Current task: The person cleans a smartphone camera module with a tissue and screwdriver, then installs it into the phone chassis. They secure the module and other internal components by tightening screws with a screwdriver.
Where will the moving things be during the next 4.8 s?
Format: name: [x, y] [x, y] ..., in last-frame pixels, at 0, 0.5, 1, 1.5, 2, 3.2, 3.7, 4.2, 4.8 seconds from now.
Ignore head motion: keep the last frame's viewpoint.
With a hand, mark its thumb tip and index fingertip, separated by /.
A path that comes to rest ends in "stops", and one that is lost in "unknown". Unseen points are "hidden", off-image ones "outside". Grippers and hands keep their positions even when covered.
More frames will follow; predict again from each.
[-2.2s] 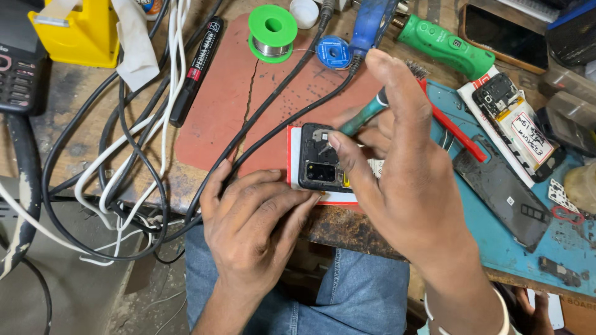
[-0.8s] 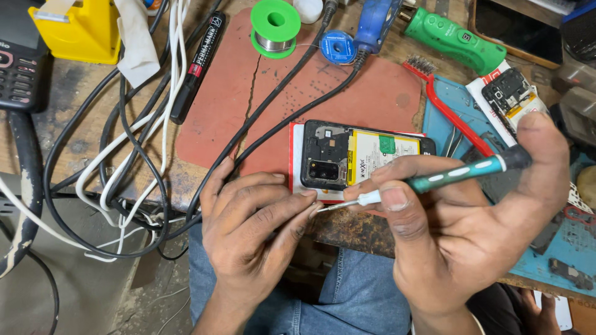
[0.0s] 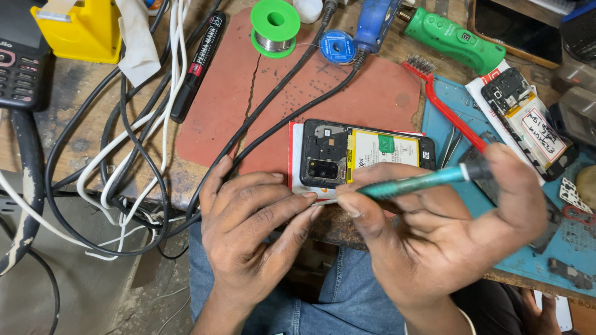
teal precision screwdriver: [412, 185] [555, 154] [507, 150] [487, 140] [494, 142] [556, 39] [582, 52] outside [562, 96]
left hand: [315, 212]/[308, 199] [336, 220]/[320, 183] [329, 207]/[319, 184] [385, 226]/[370, 194] [446, 261]/[431, 198] [406, 226]/[422, 200] [406, 225]/[425, 201] [403, 220]/[424, 200] [403, 219]/[423, 201]
right hand: [359, 194]/[479, 151] [501, 169]/outside [463, 172]/[579, 152] [455, 158]/[552, 109] [460, 158]/[558, 115] [533, 68]/outside [551, 83]/outside outside [517, 125]/[568, 85]

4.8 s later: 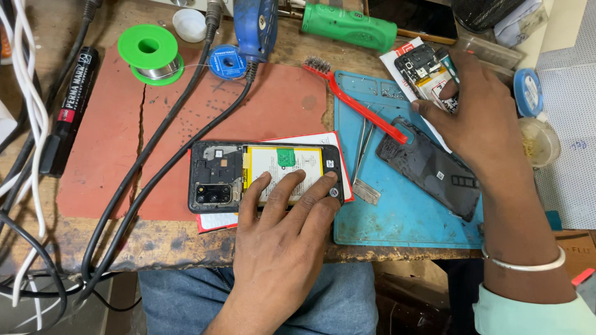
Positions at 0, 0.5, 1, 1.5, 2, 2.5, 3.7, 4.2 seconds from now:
teal precision screwdriver: [450, 68] [451, 42] [443, 47] [491, 51] [424, 157] [417, 158] [413, 154] [380, 135]
left hand: [318, 224]/[330, 203] [318, 223]/[331, 203] [318, 224]/[331, 201] [333, 215]/[326, 205] [340, 217]/[330, 202] [340, 217]/[330, 203] [354, 222]/[333, 182] [352, 221]/[330, 180]
right hand: [419, 104]/[453, 57] [438, 45]/[461, 35] [430, 49]/[450, 43] [473, 65]/[501, 34] [410, 163]/[478, 138] [405, 161]/[468, 141] [393, 161]/[470, 146] [360, 162]/[425, 105]

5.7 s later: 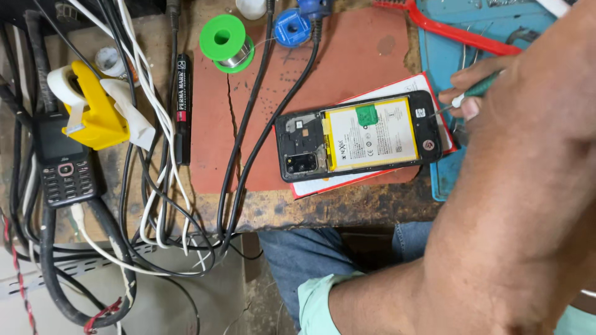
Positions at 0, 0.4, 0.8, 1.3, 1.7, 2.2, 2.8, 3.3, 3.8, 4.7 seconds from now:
teal precision screwdriver: [479, 88] [473, 91] [494, 97] [518, 81] [519, 69] outside outside outside outside [546, 129]
left hand: outside [594, 180]/[577, 78] [440, 152]/[401, 80] [389, 173]/[363, 127] [385, 176]/[364, 127] [382, 174]/[360, 127] [384, 176]/[357, 129] [386, 175]/[356, 131] [385, 176]/[360, 129] [387, 176]/[361, 129]
right hand: [368, 202]/[439, 168] [358, 196]/[431, 155] [455, 127]/[595, 42] [468, 113]/outside [494, 98]/outside outside outside outside [578, 94]/outside [495, 140]/outside

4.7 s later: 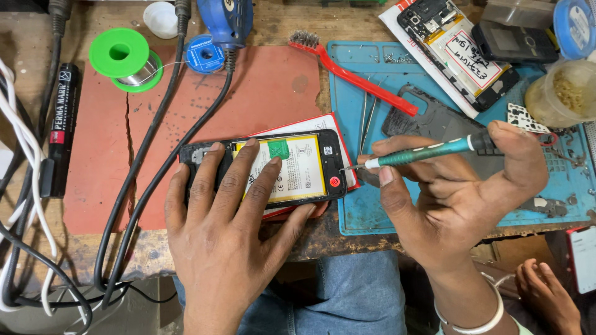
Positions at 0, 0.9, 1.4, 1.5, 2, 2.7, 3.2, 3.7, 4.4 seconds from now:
teal precision screwdriver: [419, 154] [422, 162] [421, 163] [420, 162] [416, 163] [377, 145] [376, 136] [361, 140] [448, 2]
right hand: [387, 165]/[483, 127] [383, 174]/[473, 138] [384, 174]/[474, 140] [385, 173]/[476, 141] [381, 173]/[472, 134] [353, 162]/[423, 94] [345, 162]/[407, 83] [349, 171]/[395, 91] [463, 15]/outside

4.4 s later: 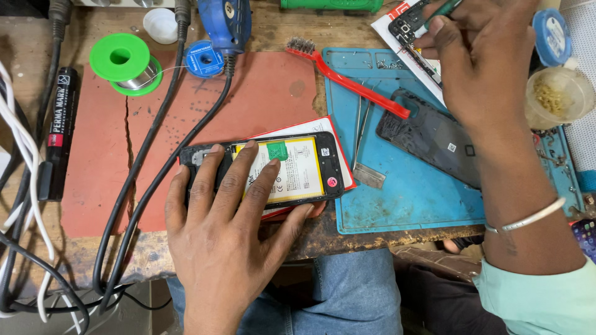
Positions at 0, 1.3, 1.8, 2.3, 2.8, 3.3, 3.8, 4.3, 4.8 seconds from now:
teal precision screwdriver: [441, 12] [441, 7] [450, 6] [466, 1] stops
left hand: [305, 208]/[268, 168] [302, 212]/[266, 171] [306, 169]/[287, 129] [388, 60]/[383, 46] [401, 59]/[387, 42] [395, 59]/[389, 44] [397, 45]/[390, 38] [403, 46]/[392, 39] [407, 51]/[396, 38]
right hand: [454, 24]/outside [446, 24]/outside [453, 28]/outside [462, 25]/outside [464, 15]/outside [464, 18]/outside [469, 15]/outside [464, 8]/outside [463, 11]/outside

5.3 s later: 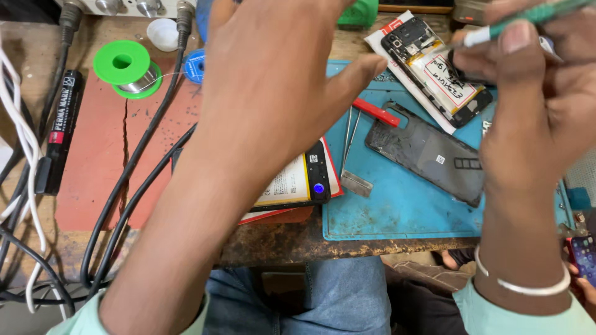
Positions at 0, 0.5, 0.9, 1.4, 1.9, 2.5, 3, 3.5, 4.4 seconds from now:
teal precision screwdriver: [531, 17] [402, 182] [400, 186] [398, 187] [400, 197] [384, 199] [356, 184] [348, 184] [390, 182]
left hand: [369, 65]/[339, 11] [312, 219]/[285, 184] [313, 216]/[287, 184] [309, 216]/[285, 186] [308, 217]/[286, 185] [307, 218]/[285, 188] [304, 218]/[284, 192] [301, 220]/[283, 192] [305, 215]/[287, 186]
right hand: [510, 49]/[588, 10] [379, 193]/[462, 169] [373, 198]/[449, 168] [372, 200]/[448, 168] [376, 204]/[450, 187] [359, 203]/[423, 178] [346, 197]/[387, 136] [335, 206]/[371, 145] [370, 202]/[466, 146]

